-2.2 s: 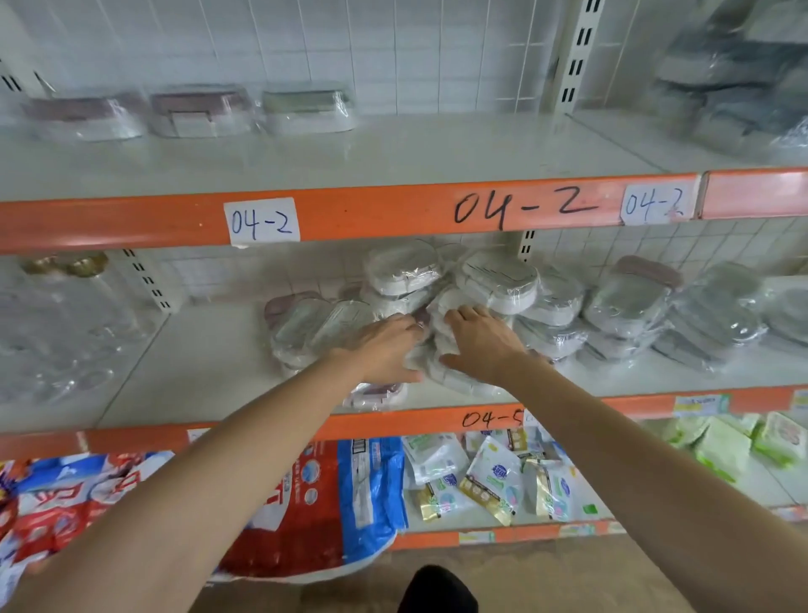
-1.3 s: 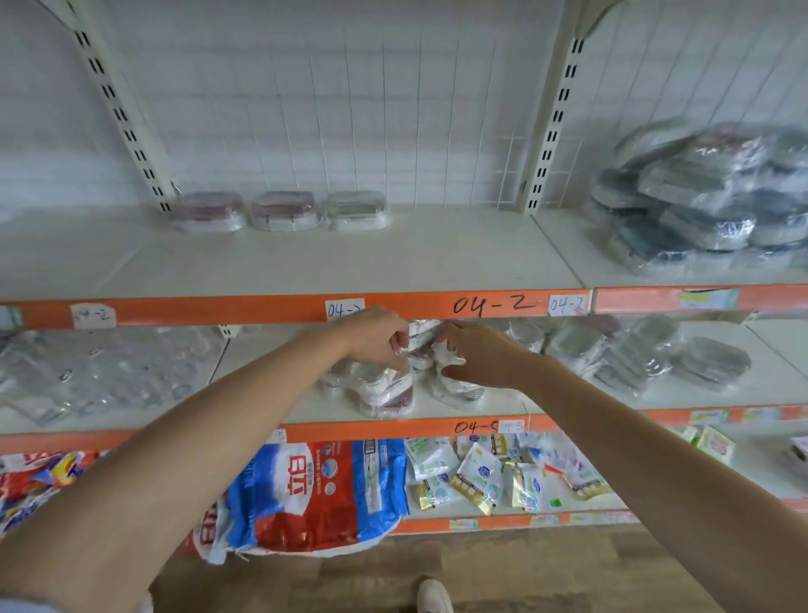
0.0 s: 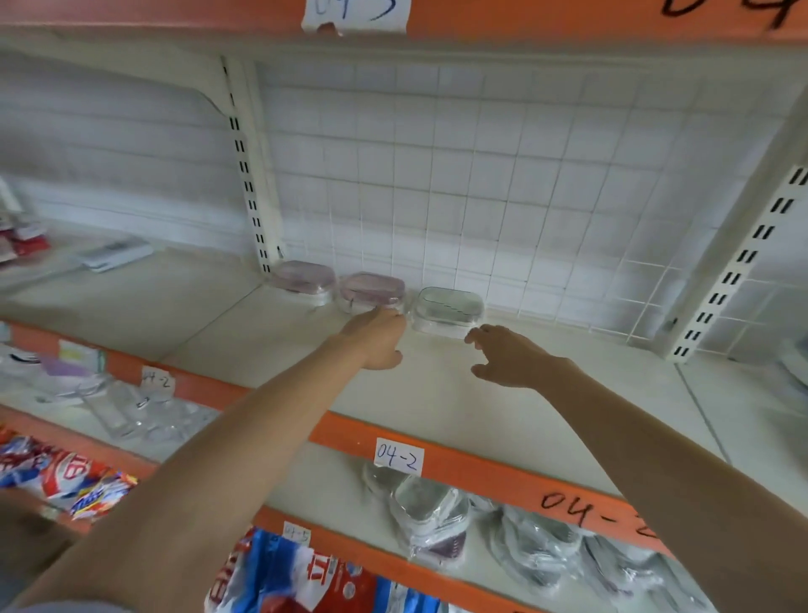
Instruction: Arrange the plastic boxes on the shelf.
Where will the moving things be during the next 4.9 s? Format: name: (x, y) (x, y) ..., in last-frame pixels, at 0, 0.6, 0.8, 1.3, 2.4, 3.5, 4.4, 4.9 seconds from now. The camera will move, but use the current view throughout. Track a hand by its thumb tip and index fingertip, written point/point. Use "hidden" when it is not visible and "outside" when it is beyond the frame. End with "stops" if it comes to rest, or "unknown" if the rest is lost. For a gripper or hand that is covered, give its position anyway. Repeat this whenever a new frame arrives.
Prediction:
pink-lidded plastic box: (371, 292) (371, 292) (376, 296) (378, 302) (402, 356) (322, 587) (298, 471) (290, 458)
green-lidded plastic box: (447, 311) (447, 311) (447, 311) (448, 319) (504, 398) outside (336, 505) (325, 486)
left hand: (396, 348)/(393, 331) (375, 321)/(375, 275) (377, 316)/(376, 260) (382, 327)/(378, 284) (420, 394)/(391, 328) outside/(304, 546) (312, 497)/(286, 454) (295, 486)/(283, 438)
right hand: (473, 363)/(466, 333) (445, 328)/(458, 289) (440, 329)/(459, 282) (430, 334)/(460, 298) (472, 430)/(530, 382) outside (323, 529)/(357, 490) (315, 503)/(347, 462)

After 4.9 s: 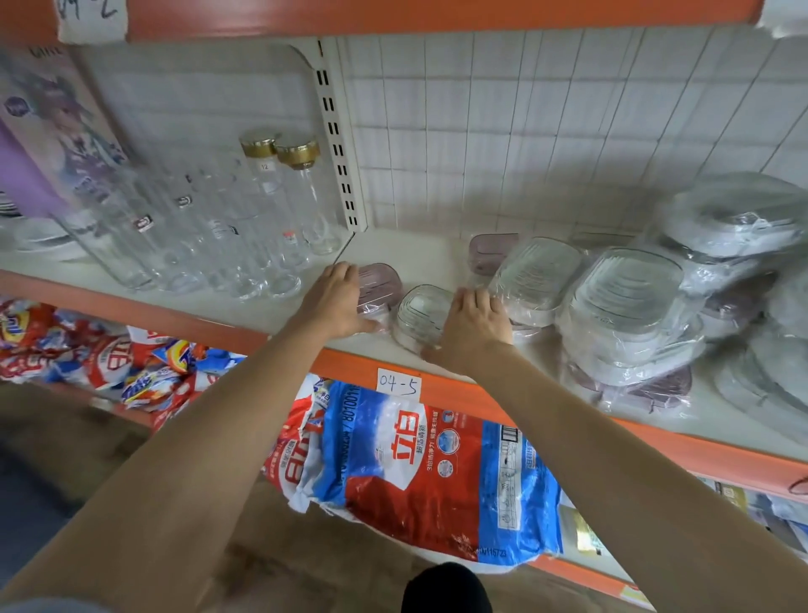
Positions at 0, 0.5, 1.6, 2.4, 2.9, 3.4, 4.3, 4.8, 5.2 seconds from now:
left hand: (383, 328)/(355, 266) (374, 348)/(362, 303) unknown
right hand: (421, 342)/(460, 286) (449, 365)/(459, 322) unknown

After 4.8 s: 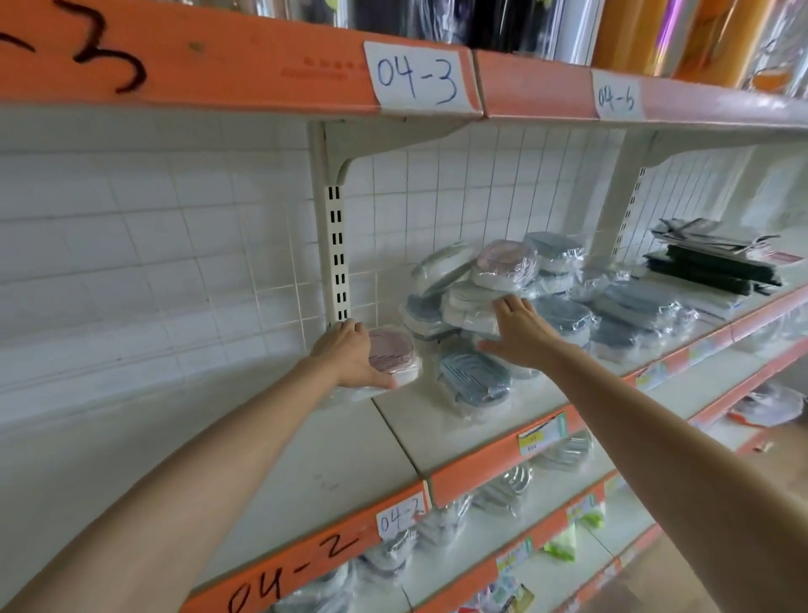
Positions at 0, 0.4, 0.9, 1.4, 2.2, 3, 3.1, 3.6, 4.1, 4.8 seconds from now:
pink-lidded plastic box: (383, 359) (395, 318) (387, 317) (331, 378) (264, 475) (298, 477) (319, 491) outside (592, 572) (644, 453)
green-lidded plastic box: (444, 268) (444, 268) (443, 269) (410, 309) (377, 417) (407, 404) (422, 417) (577, 564) (695, 548) (693, 449)
left hand: (401, 379)/(364, 329) (414, 337)/(374, 297) (414, 327)/(359, 294) (361, 386)/(307, 349) (301, 496)/(229, 450) (327, 516)/(253, 460) (350, 527)/(275, 469) outside/(418, 556) (626, 610)/(549, 538) (661, 472)/(610, 438)
right hand: (473, 340)/(492, 301) (474, 281)/(484, 243) (449, 269)/(435, 243) (417, 307)/(400, 280) (388, 442)/(371, 388) (404, 446)/(409, 373) (418, 458)/(422, 377) (575, 608)/(567, 496) (692, 585)/(673, 506) (686, 473)/(678, 437)

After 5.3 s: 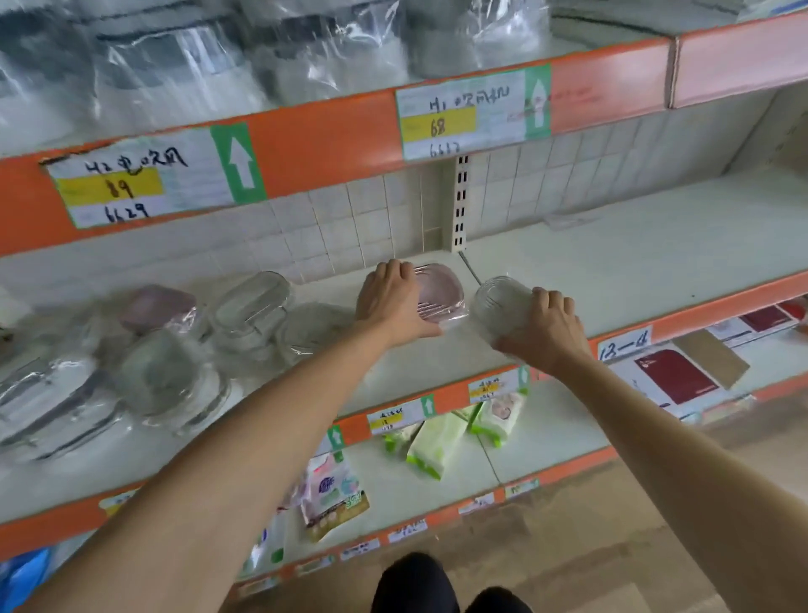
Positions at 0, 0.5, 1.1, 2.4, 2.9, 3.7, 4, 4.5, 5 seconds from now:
pink-lidded plastic box: (428, 296) (411, 291) (396, 287) stops
green-lidded plastic box: (508, 312) (473, 311) stops
left hand: (444, 325)/(409, 272) (430, 311)/(395, 272) (440, 325)/(433, 289) outside outside outside outside outside outside
right hand: (494, 341)/(533, 298) (467, 335)/(492, 289) (463, 330)/(471, 295) outside/(105, 444) outside outside outside outside outside

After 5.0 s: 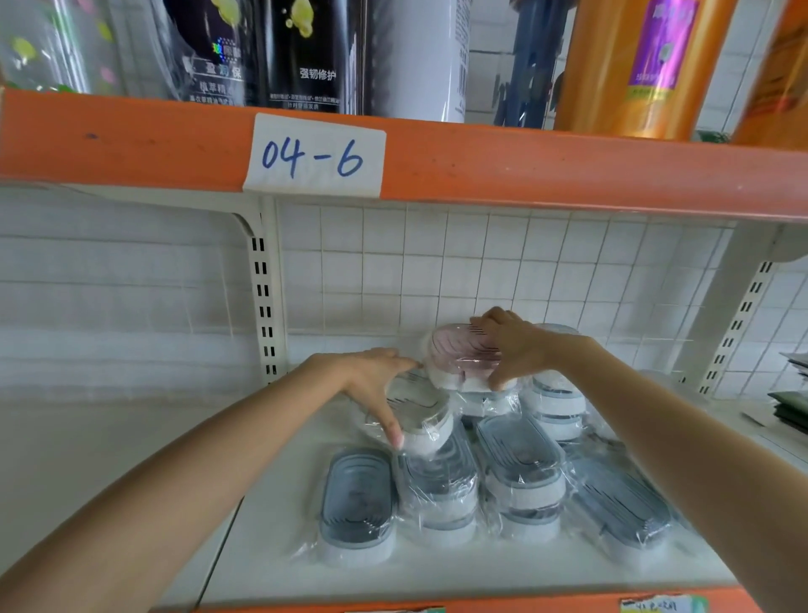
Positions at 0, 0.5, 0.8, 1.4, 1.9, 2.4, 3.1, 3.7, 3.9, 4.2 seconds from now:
green-lidded plastic box: (410, 413) (394, 408) (408, 402) (628, 594) outside outside outside outside outside outside
pink-lidded plastic box: (467, 355) (480, 364) (514, 373) outside outside outside outside (699, 612) stops
left hand: (402, 441)/(420, 357) (399, 453)/(386, 366) (428, 456)/(392, 352) outside/(607, 547) outside outside outside outside outside outside
right hand: (489, 385)/(471, 315) (475, 409)/(496, 332) (508, 426)/(536, 342) outside outside outside outside/(716, 601) outside/(680, 598) outside outside

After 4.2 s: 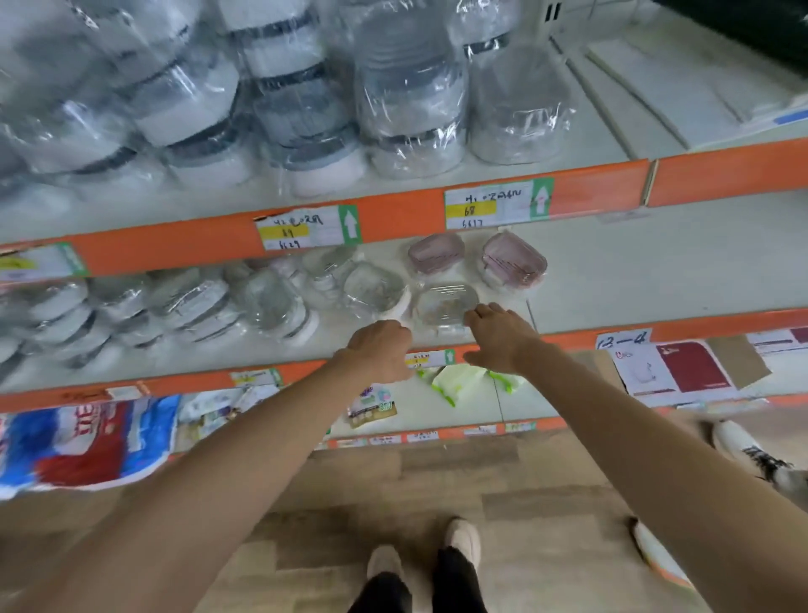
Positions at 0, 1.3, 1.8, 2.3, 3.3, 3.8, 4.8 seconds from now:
blue-lidded plastic box: outside outside outside outside (131, 1) outside (141, 156)
blue-lidded plastic box: outside outside outside outside outside outside (326, 59)
left hand: (406, 365)/(396, 349) (110, 338)/(104, 324) (23, 134)/(6, 130) outside (123, 43)/outside (119, 28)/outside (196, 225)/(100, 98)
right hand: (462, 352)/(465, 316) (202, 333)/(188, 256) (143, 156)/(121, 75) outside outside outside (290, 135)/outside

